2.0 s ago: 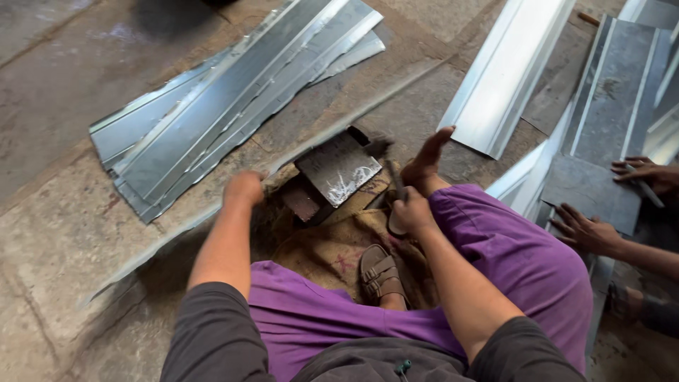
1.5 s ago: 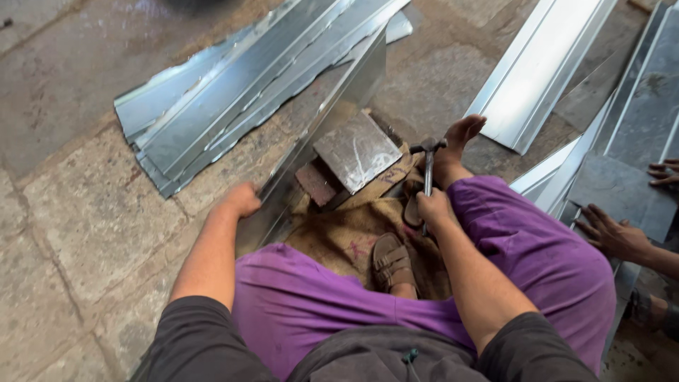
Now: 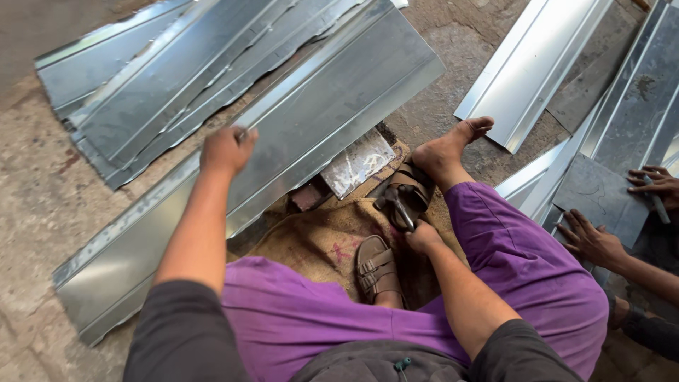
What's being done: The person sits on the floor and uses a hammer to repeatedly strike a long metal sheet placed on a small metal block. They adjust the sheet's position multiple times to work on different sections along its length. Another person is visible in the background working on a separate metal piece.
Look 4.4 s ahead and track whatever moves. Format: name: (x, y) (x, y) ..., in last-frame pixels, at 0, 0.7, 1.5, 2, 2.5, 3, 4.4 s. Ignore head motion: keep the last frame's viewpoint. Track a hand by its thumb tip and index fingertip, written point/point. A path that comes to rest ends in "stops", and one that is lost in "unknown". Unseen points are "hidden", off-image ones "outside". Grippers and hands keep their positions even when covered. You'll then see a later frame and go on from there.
long galvanized metal sheet: (255, 164) (250, 170) (241, 190) (231, 210) (225, 216) (209, 226) (219, 206)
ball-peen hammer: (405, 214) (406, 222) (405, 223) (407, 219) (400, 237) (424, 202) (455, 177)
left hand: (256, 136)/(245, 134) (266, 84)/(248, 97) (260, 111)/(247, 124) (341, 185)/(323, 152) (314, 205)/(332, 170) (309, 208)/(331, 172) (309, 207)/(330, 166)
right hand: (407, 233)/(413, 225) (400, 228)/(405, 230) (403, 234)/(409, 228) (397, 231)/(417, 232) (410, 248)/(409, 241) (434, 222)/(440, 215) (434, 176)/(441, 161)

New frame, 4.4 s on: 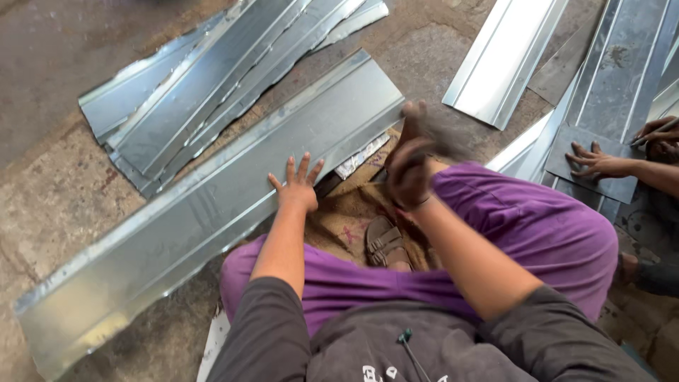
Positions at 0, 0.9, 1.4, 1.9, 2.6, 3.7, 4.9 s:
long galvanized metal sheet: (221, 204) (220, 207) (210, 196) (215, 206) (214, 211) (200, 216) (220, 208)
ball-peen hammer: (430, 149) (421, 126) (405, 138) (397, 165) (403, 149) (386, 171) (381, 228)
right hand: (410, 150)/(415, 136) (415, 139)/(420, 118) (406, 158)/(417, 117) (401, 171)/(409, 149) (394, 167)/(397, 155) (392, 177)/(398, 160) (382, 235)/(395, 216)

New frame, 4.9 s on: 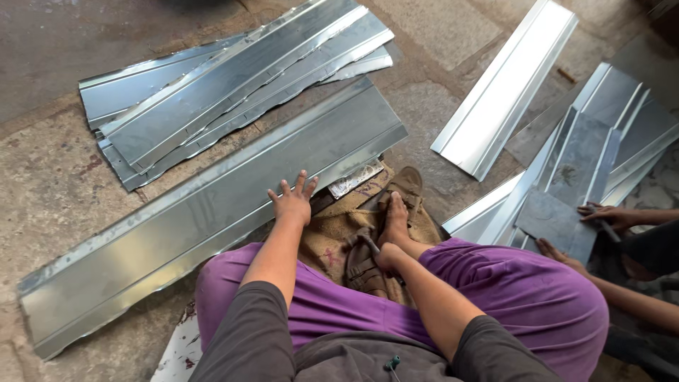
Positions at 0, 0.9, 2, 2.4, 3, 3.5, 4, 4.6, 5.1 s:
long galvanized metal sheet: (221, 207) (213, 178) (275, 167) (183, 48) (37, 158) (129, 160) (267, 198) (371, 144) (374, 141)
ball-peen hammer: (372, 247) (374, 262) stops
left hand: (300, 209)/(315, 176) (240, 147)/(246, 147) (267, 141)/(277, 148) (176, 60)/(175, 72) (134, 120)/(126, 122) (163, 148)/(149, 143) (273, 189)/(260, 179) (335, 262)/(338, 256) (249, 195)/(193, 178)
right hand: (372, 255)/(386, 239) (369, 226)/(381, 215) (368, 212)/(373, 206) (316, 153)/(370, 103) (216, 215)/(256, 158) (287, 156)/(283, 156) (379, 178)/(371, 168) (401, 149)/(394, 145) (419, 154)/(413, 140)

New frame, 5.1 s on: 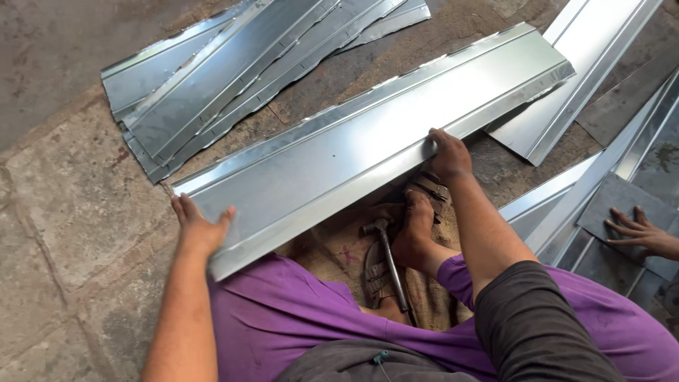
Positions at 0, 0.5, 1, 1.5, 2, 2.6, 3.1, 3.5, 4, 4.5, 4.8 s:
long galvanized metal sheet: (377, 138) (408, 119) (446, 108) (473, 120) (420, 82) (421, 86) (417, 89) (418, 92) (422, 84) stops
ball-peen hammer: (390, 261) (390, 261) (382, 247) (383, 256) (383, 256) (387, 252) (380, 211) (463, 196) (459, 196) (422, 156) (469, 254)
left hand: (232, 206)/(171, 189) (242, 184)/(239, 194) (284, 155)/(280, 163) (295, 153)/(298, 165) (293, 156)/(277, 164) (296, 155)/(287, 167) stops
right hand: (435, 149)/(429, 132) (430, 172)/(434, 168) (374, 261)/(386, 227) (456, 168)/(439, 167) (411, 125)/(420, 129) (391, 265)/(395, 238) (401, 233)/(406, 215) (437, 192)/(439, 175) (424, 191)/(431, 197) (421, 190)/(425, 188) (414, 214)/(421, 191)

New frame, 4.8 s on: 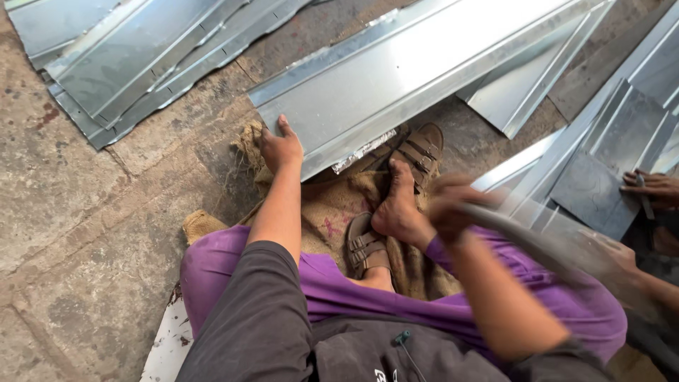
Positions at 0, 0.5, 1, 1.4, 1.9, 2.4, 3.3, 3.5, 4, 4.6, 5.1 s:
long galvanized metal sheet: (430, 58) (433, 62) (434, 63) (426, 65) (424, 66) (429, 59) (422, 66) (419, 67) (421, 72) (354, 127) (363, 125)
ball-peen hammer: (520, 236) (588, 253) (602, 201) (432, 152) (416, 165) (428, 181) (394, 163) (484, 175) (416, 160) (437, 201) (430, 196)
left hand: (281, 118)/(269, 130) (280, 114)/(271, 130) (278, 113)/(267, 126) (277, 110)/(265, 123) (278, 111)/(269, 124) (279, 113)/(269, 125) (273, 112)/(272, 131) (271, 112)/(271, 133) (270, 113)/(267, 135) (193, 138)/(172, 152) (275, 183)/(299, 148)
right hand: (434, 191)/(445, 169) (468, 189)/(476, 180) (484, 175)/(487, 178) (425, 184)/(431, 178) (408, 193)/(413, 181) (402, 193)/(404, 172) (402, 191)/(406, 180) (431, 184)/(436, 185) (409, 192)/(416, 181) (416, 205)/(415, 205) (417, 204)/(416, 201)

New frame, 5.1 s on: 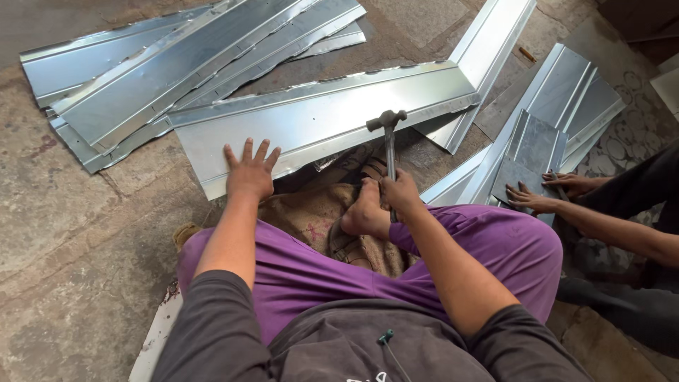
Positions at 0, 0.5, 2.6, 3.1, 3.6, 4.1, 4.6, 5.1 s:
long galvanized metal sheet: (329, 119) (335, 100) (336, 96) (335, 96) (345, 97) stops
ball-peen hammer: (389, 154) (390, 167) (495, 91) (368, 148) (411, 154) (511, 170) (408, 118) (423, 172)
left hand: (260, 177)/(278, 145) (263, 183)/(272, 152) (260, 176)/(265, 141) (263, 178)/(260, 139) (262, 179)/(259, 140) (264, 180)/(256, 140) (258, 181)/(252, 140) (252, 188)/(239, 144)
right hand: (383, 176)/(382, 174) (389, 183)/(390, 184) (473, 113)/(471, 108) (369, 169)/(374, 164) (384, 160)/(391, 149) (437, 138)/(442, 138) (399, 141)/(405, 136) (429, 162)/(429, 159)

